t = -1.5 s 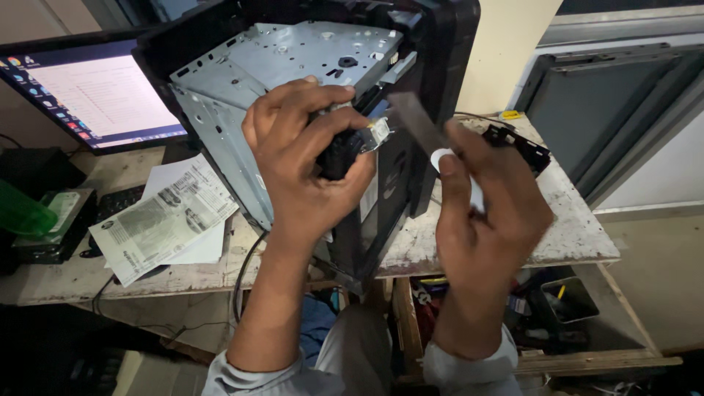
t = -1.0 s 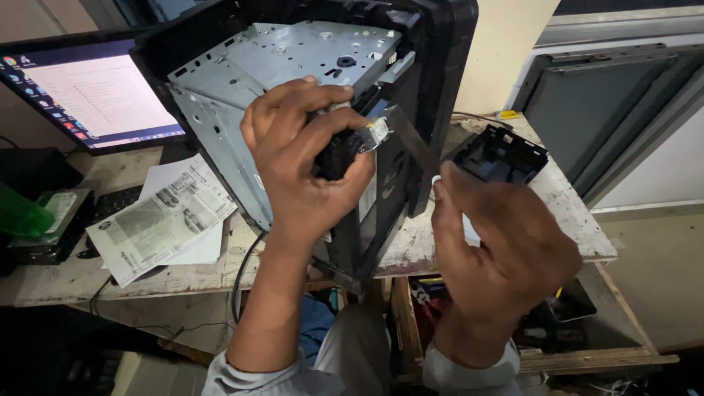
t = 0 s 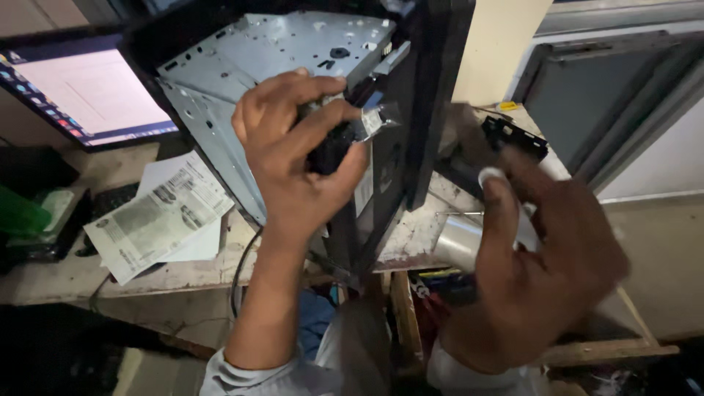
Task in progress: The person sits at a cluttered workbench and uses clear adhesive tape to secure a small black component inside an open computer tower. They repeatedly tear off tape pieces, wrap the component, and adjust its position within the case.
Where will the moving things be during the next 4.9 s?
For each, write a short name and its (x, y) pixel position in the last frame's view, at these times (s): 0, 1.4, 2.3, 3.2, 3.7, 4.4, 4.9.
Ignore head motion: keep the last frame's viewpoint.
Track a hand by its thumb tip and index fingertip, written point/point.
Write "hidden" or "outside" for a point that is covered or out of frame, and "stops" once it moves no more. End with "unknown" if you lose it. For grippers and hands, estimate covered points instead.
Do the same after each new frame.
white-handled utility knife: (491, 176) (433, 106) (403, 164) (423, 149) (428, 139) (430, 135) (427, 146)
left hand: (358, 140)/(352, 119) (363, 150)/(353, 121) (363, 146)/(355, 120) (364, 147)/(332, 115) (351, 133)/(345, 122) (365, 142)/(355, 135) (365, 144)/(358, 132)
right hand: (502, 188)/(505, 175) (411, 116)/(416, 112) (383, 157)/(387, 165) (394, 148)/(405, 156) (396, 146)/(408, 153) stops

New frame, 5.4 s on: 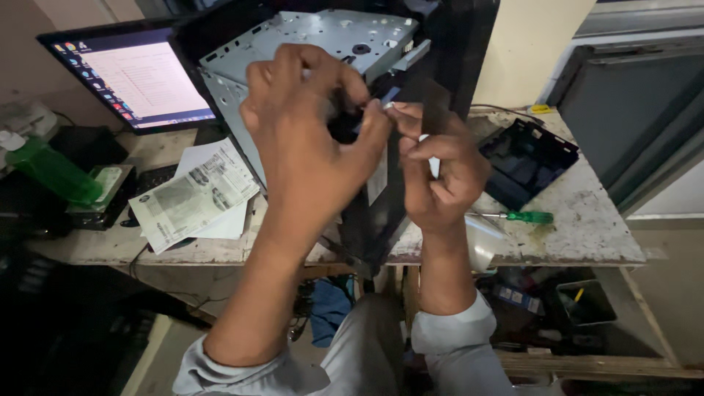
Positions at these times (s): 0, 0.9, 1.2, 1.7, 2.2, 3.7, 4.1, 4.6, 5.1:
white-handled utility knife: (435, 137) (433, 137) (438, 135) (440, 137) (440, 133) (449, 122) (450, 118) (447, 121) (475, 112)
left hand: (378, 116)/(361, 98) (377, 139)/(385, 108) (386, 136)/(372, 99) (370, 125)/(368, 115) (367, 125)/(368, 111) (378, 132)/(384, 101) (381, 131)/(385, 104) (379, 130)/(385, 104) (372, 118)/(375, 89)
right hand: (409, 136)/(414, 147) (411, 136)/(414, 149) (412, 133)/(419, 146) (415, 135)/(420, 148) (414, 133)/(419, 145) (430, 121)/(428, 109) (424, 124)/(428, 103) (425, 129)/(425, 112) (440, 131)/(452, 126)

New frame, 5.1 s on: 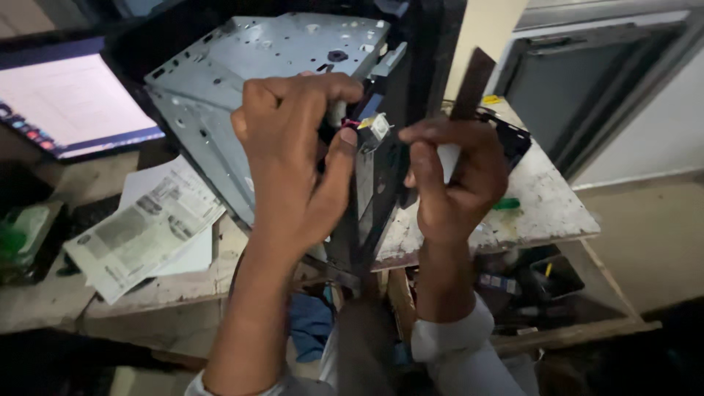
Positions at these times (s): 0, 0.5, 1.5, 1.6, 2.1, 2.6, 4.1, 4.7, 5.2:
white-handled utility knife: (456, 123) (444, 131) (457, 118) (457, 120) (439, 135) (460, 123) hidden hidden hidden
small wired component with yellow band: (375, 128) (369, 124) (369, 128) (369, 129) (367, 131) (366, 127) hidden (341, 110) (341, 110)
left hand: (352, 137)/(355, 106) (361, 135)/(343, 125) (364, 148)/(368, 115) (363, 147)/(369, 114) (359, 149)/(367, 112) (360, 148)/(351, 105) (344, 278)/(357, 119) (333, 255)/(355, 110) (337, 258)/(354, 114)
right hand: (421, 144)/(434, 138) (406, 146)/(416, 143) (417, 138)/(433, 131) (416, 140)/(431, 135) (403, 154)/(411, 147) (439, 154)/(439, 132) (335, 221)/(355, 209) (337, 229)/(355, 219) (327, 227)/(341, 208)

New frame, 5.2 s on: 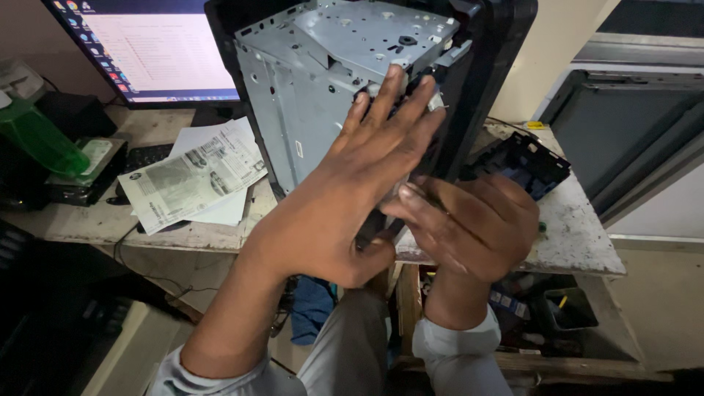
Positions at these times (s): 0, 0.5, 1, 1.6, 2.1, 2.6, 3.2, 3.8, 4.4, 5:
small piece of clear tape: hidden hidden hidden hidden hidden hidden hidden (383, 208) (373, 190) (394, 194)
left hand: (384, 242)/(437, 109) (384, 243)/(433, 111) (382, 240)/(433, 115) (387, 242)/(429, 107) (386, 239)/(428, 113) (386, 230)/(430, 117) (385, 230)/(424, 111) (368, 215)/(387, 183) (363, 190)/(358, 184) (369, 216)/(386, 194)
right hand: (381, 211)/(403, 194) (382, 212)/(408, 194) (388, 228)/(406, 209) (381, 199)/(397, 192) (387, 213)/(408, 192) (383, 214)/(404, 201) (399, 211)/(410, 207) (393, 207)/(406, 199) (399, 204)/(424, 167) (398, 192)/(416, 175)

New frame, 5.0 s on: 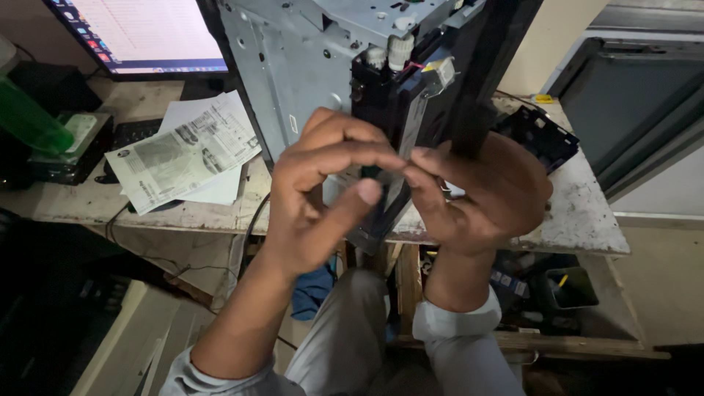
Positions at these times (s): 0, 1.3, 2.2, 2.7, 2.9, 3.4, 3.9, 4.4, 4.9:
white-handled utility knife: (460, 165) (497, 166) (457, 156) (459, 158) (452, 159) (501, 134) (563, 96) (564, 85) (566, 72)
small wired component with yellow band: (439, 74) (439, 74) (439, 74) (439, 74) (439, 74) (439, 74) (439, 74) (439, 74) (403, 65)
small piece of clear tape: (403, 167) (402, 169) (407, 177) (407, 181) (403, 183) (437, 153) hidden hidden hidden
left hand: (375, 191)/(393, 167) (391, 167)/(380, 163) (404, 181)/(389, 171) (401, 189)/(395, 178) (402, 189)/(393, 167) (408, 189)/(402, 175) (444, 108)/(413, 56) (408, 91)/(393, 62) (393, 92)/(387, 62)
right hand: (407, 166)/(427, 147) (429, 188)/(452, 161) (417, 177)/(426, 163) (414, 188)/(424, 162) (414, 186)/(416, 167) (466, 146)/(487, 127) (533, 106)/(526, 84) (511, 101)/(504, 89) (537, 70)/(537, 63)

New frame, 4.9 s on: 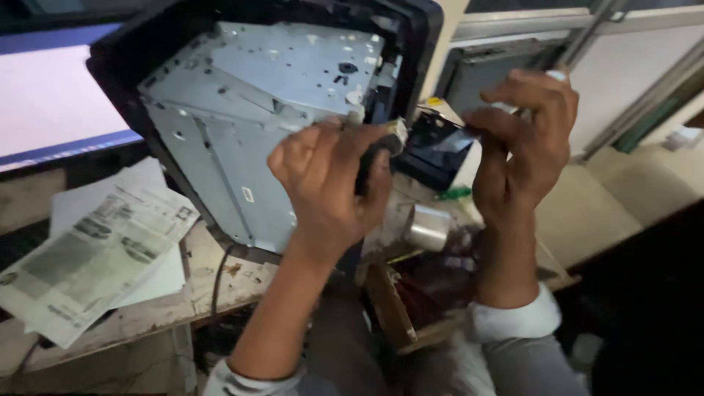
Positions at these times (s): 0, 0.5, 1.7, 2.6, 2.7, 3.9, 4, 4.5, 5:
white-handled utility knife: (495, 116) (489, 113) (444, 110) (417, 127) (412, 131) (446, 242) (462, 246) (486, 255) hidden
small wired component with yellow band: (395, 132) (380, 129) (387, 140) (388, 145) (388, 148) (383, 130) (383, 130) hidden hidden
left hand: (383, 149)/(376, 130) (349, 126)/(368, 102) (378, 137)/(385, 123) stops
right hand: (475, 116)/(477, 113) (503, 111)/(464, 118) (472, 109)/(447, 122) (447, 120)/(440, 125) (443, 120)/(435, 122) (455, 244)/(455, 231) (467, 250)/(467, 237) (473, 249)/(471, 243) (435, 252)/(437, 240)

